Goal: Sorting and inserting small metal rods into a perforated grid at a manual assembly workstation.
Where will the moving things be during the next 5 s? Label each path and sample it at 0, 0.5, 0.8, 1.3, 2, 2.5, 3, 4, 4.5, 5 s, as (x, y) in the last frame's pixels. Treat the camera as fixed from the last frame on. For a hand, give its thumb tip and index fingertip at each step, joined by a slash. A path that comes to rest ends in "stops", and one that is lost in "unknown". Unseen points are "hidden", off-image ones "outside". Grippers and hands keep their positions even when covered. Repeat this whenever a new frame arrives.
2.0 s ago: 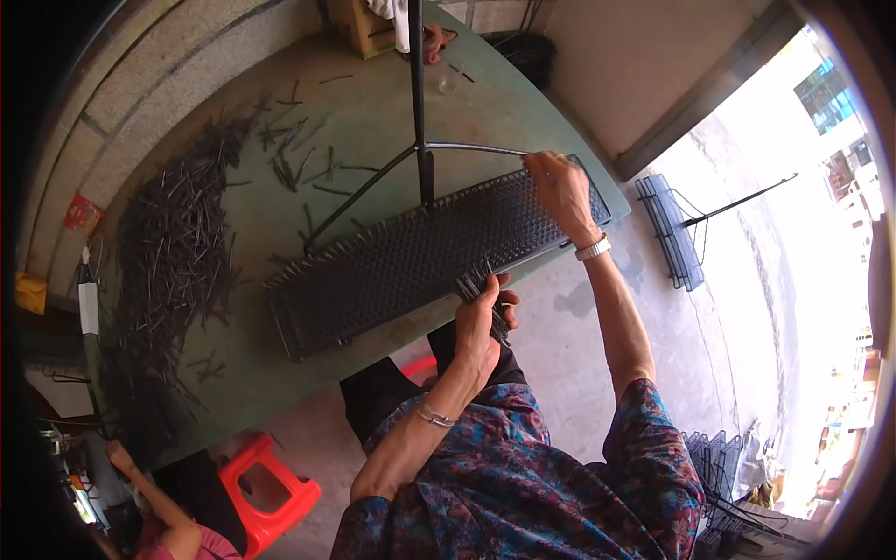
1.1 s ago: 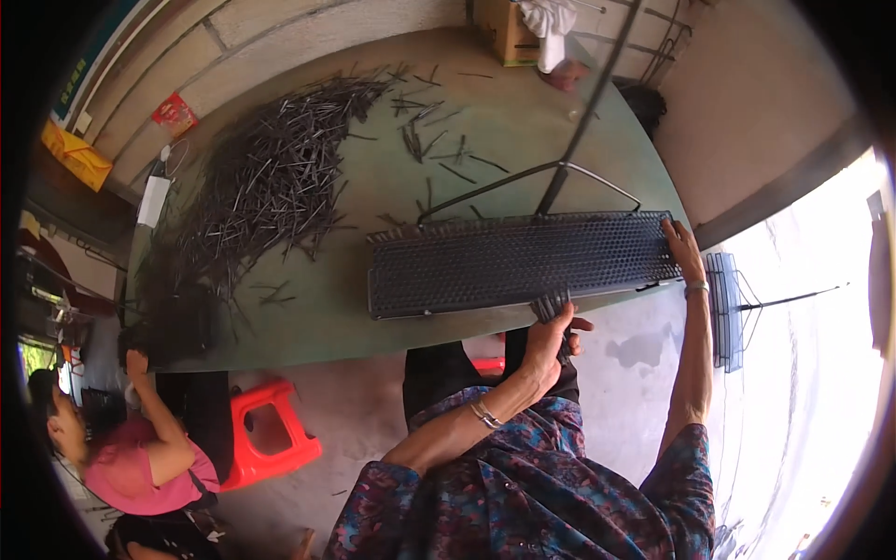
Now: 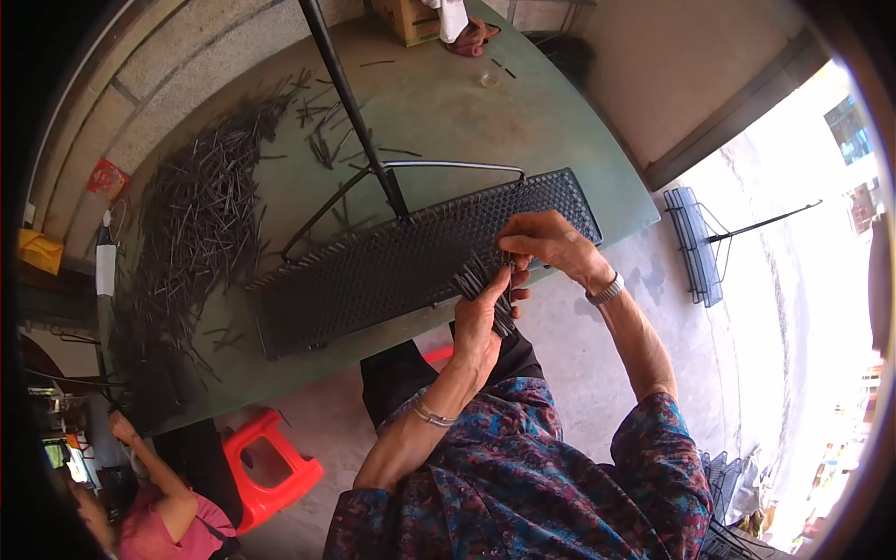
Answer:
bundle of small metal rods: (484, 284) (474, 288) (491, 296) (488, 293) (483, 281) (480, 281) (486, 282) (502, 286) (495, 282) (506, 286)
small dark metal rod: (507, 258) (515, 222) (499, 184) (498, 189) (499, 189) hidden hidden hidden hidden hidden
small dark metal rod: hidden hidden hidden hidden hidden hidden (511, 254) (509, 182) (509, 193) hidden
left hand: (506, 269)/(511, 264) (489, 265)/(497, 264) (500, 274)/(514, 271) (501, 273)/(516, 276) (493, 269)/(506, 271) (499, 266)/(511, 267) (507, 263)/(515, 266) (514, 273)/(525, 278) (507, 268)/(519, 268) (525, 269)/(538, 269)
right hand: (506, 244)/(502, 247) (527, 196)/(525, 197) (522, 167)/(522, 167) (511, 182)/(508, 177) (505, 177)/(504, 173) (503, 219)/(506, 222) (513, 237)/(511, 239) (523, 168)/(523, 164) (518, 191)/(518, 183) (523, 245)/(516, 245)

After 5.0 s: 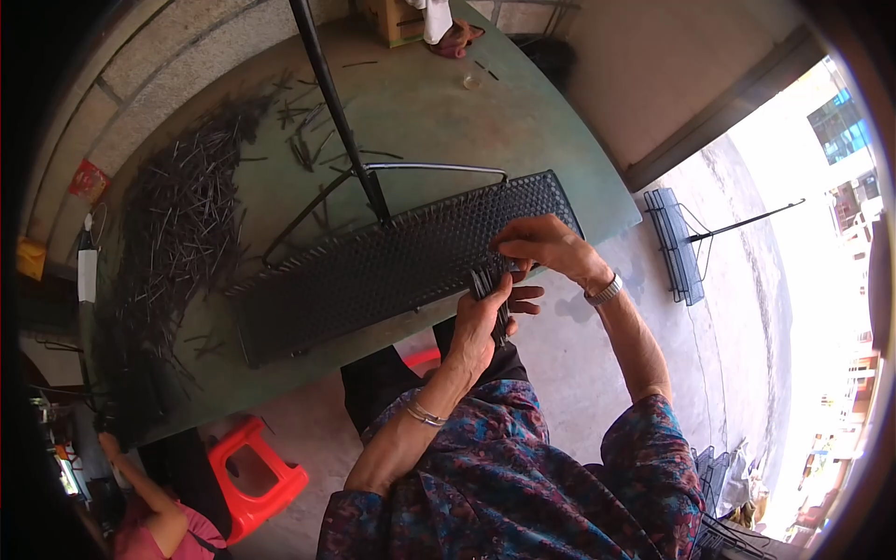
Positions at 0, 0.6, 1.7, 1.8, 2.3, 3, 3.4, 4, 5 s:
small dark metal rod: (501, 262) (514, 182) (501, 184) (503, 185) hidden hidden hidden hidden hidden
small dark metal rod: hidden hidden hidden hidden hidden (511, 263) (533, 198) (521, 173) (511, 183)
right hand: (506, 247)/(498, 247) (538, 171)/(536, 169) (514, 184)/(510, 176) (515, 185)/(511, 175) (509, 251)/(504, 247) (518, 248)/(515, 251) (551, 179)/(547, 178) (537, 160)/(536, 157) (521, 176)/(520, 172)

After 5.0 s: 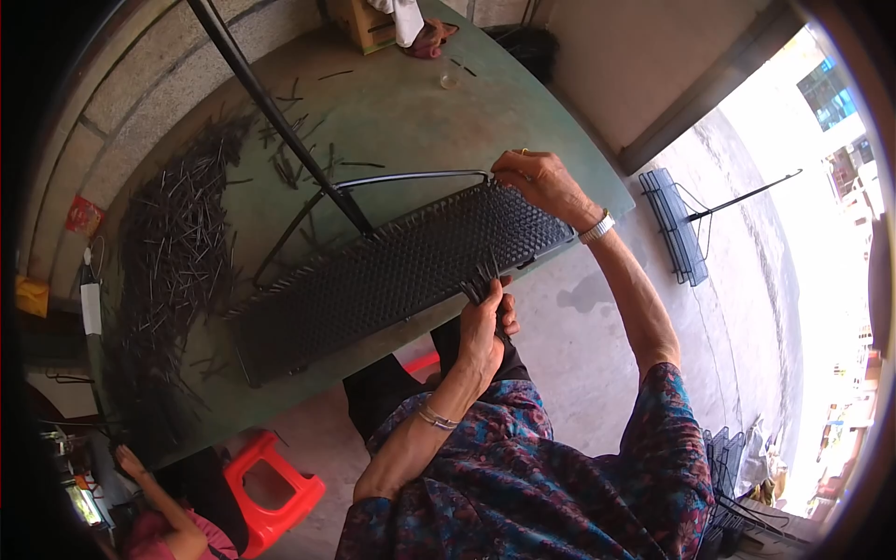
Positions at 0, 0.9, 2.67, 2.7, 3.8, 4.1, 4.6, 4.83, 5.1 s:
small dark metal rod: hidden hidden hidden hidden hidden (511, 258) (543, 168) (532, 166) (534, 164)
right hand: (502, 174)/(501, 170) (508, 179)/(510, 170) (530, 152)/(532, 153) (531, 152)/(533, 153) (511, 236)/(508, 236) (514, 245)/(514, 249) (562, 158)/(562, 160) (552, 152)/(552, 153) (548, 152)/(548, 152)

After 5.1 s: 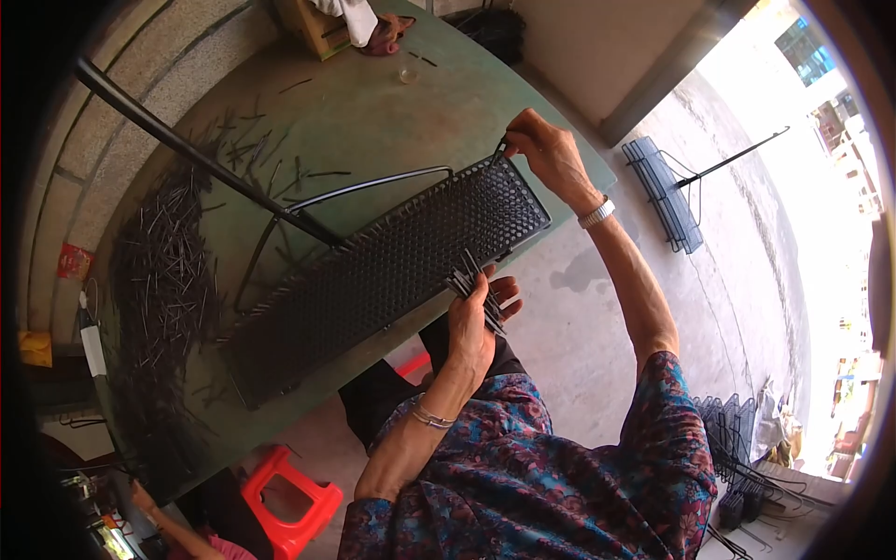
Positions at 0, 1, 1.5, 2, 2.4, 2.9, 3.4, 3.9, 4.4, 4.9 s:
small dark metal rod: hidden (483, 255) (519, 194) (511, 152) (512, 149) (506, 154) (506, 156) hidden hidden hidden
small dark metal rod: hidden hidden hidden hidden hidden hidden hidden (490, 262) (516, 188) (514, 158)
right hand: (513, 135)/(514, 136) (485, 238)/(482, 236) (537, 174)/(533, 175) (528, 137)/(527, 135) (520, 133)/(522, 135) (515, 137)/(517, 137) (512, 152)/(513, 147) (492, 245)/(489, 248) (537, 174)/(534, 172) (533, 146)/(533, 145)

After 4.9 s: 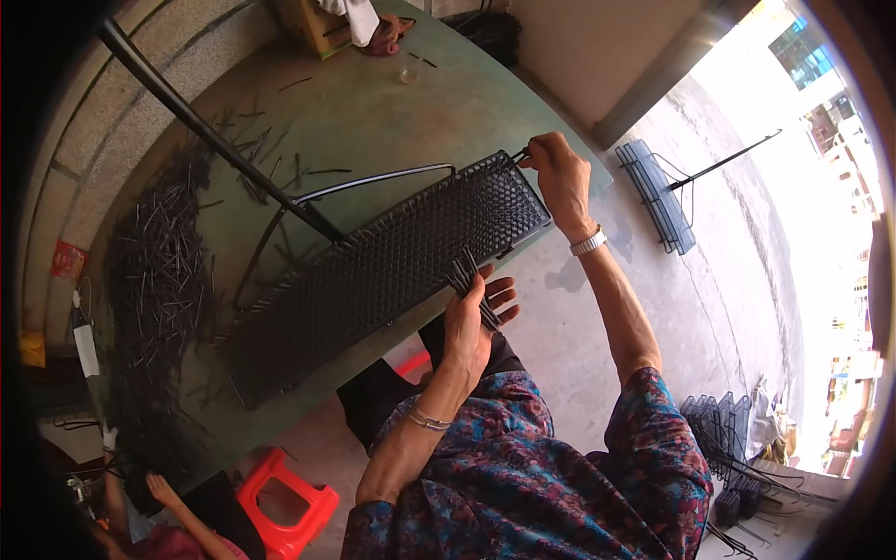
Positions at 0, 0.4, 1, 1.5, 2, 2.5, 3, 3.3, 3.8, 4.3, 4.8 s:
small dark metal rod: hidden hidden hidden hidden (495, 264) (522, 167) (512, 158) (503, 153) (502, 154) hidden hidden
right hand: (535, 146)/(534, 145) (530, 153)/(528, 150) (519, 152)/(521, 149) (516, 162)/(520, 152) (496, 249)/(495, 251) (546, 154)/(549, 154) (527, 147)/(530, 144) (510, 148)/(512, 144) (507, 152)/(508, 148) (501, 179)/(506, 170) (495, 244)/(495, 246)

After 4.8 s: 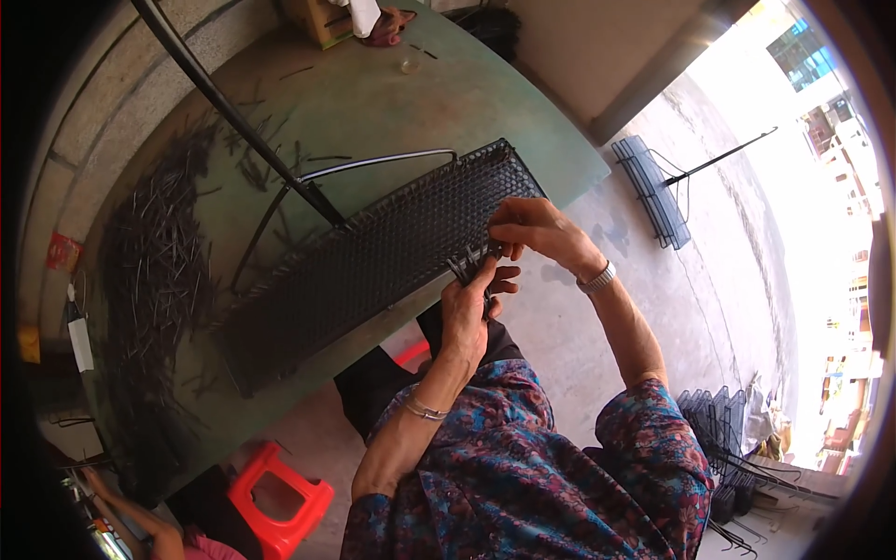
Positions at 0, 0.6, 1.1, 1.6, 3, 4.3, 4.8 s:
small dark metal rod: (494, 246) (522, 152) (517, 154) (514, 156) hidden hidden hidden
left hand: (492, 257)/(502, 253) (470, 258)/(485, 257) (468, 262)/(482, 259) (478, 256)/(489, 253) (479, 258)/(494, 253) (474, 259)/(491, 262) (484, 260)/(502, 263)
right hand: (497, 229)/(496, 232) (547, 143)/(548, 145) (534, 149)/(532, 146) (526, 147)/(525, 144) (562, 142)/(562, 143) (535, 154)/(534, 153) (532, 153)/(531, 151)

